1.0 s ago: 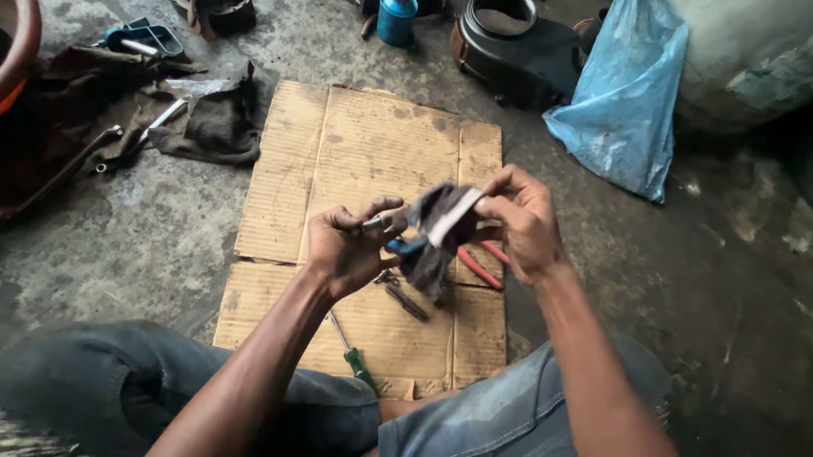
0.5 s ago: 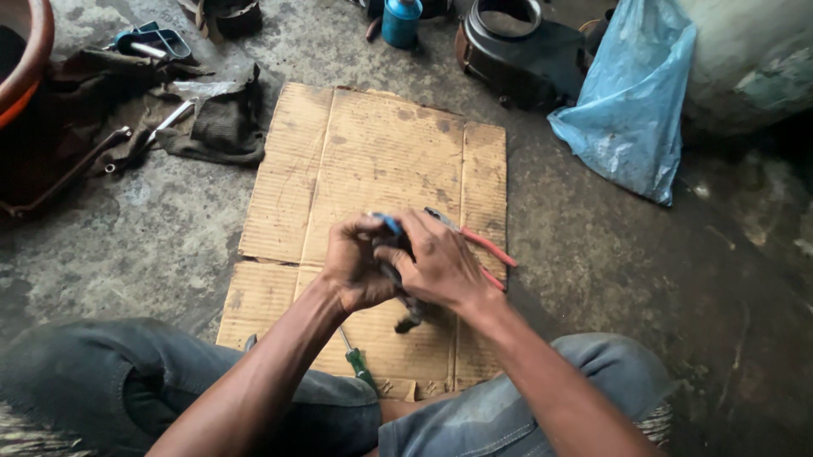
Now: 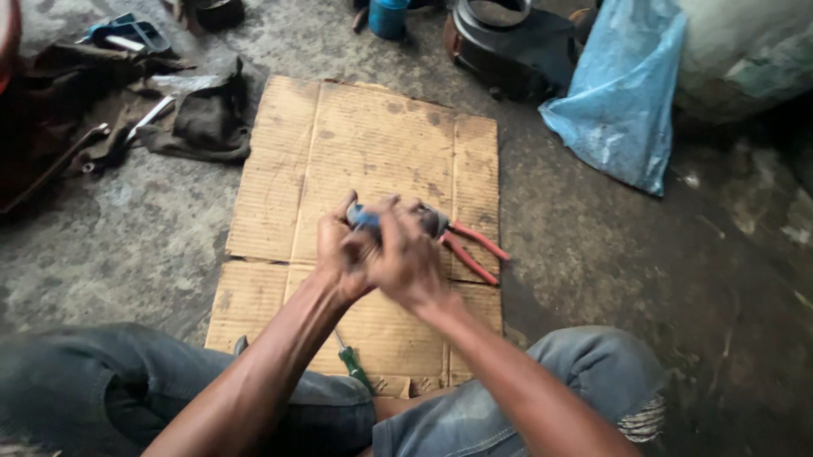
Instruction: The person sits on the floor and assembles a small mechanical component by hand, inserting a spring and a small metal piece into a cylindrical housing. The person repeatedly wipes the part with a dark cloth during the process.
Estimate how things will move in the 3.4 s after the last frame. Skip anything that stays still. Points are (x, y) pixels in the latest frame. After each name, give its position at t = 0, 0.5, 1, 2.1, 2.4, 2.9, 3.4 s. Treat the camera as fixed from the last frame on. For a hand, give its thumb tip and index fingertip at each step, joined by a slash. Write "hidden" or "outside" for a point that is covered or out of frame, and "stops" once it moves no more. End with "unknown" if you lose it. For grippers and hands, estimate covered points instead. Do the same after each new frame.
dark cloth with blue trim: (381, 226) (405, 195) (408, 232) (396, 239) (407, 262) (396, 248) (435, 241)
left hand: (349, 194)/(396, 197) (316, 171)/(407, 184) (392, 206)/(390, 211) (378, 200)/(400, 218) (398, 243)/(399, 219) (394, 196)/(397, 217) (394, 238)/(394, 235)
right hand: (356, 233)/(375, 212) (412, 184)/(426, 181) (409, 213)/(399, 189) (399, 214)/(406, 207) (411, 207)/(404, 210) (410, 205)/(409, 196) (445, 203)/(439, 186)

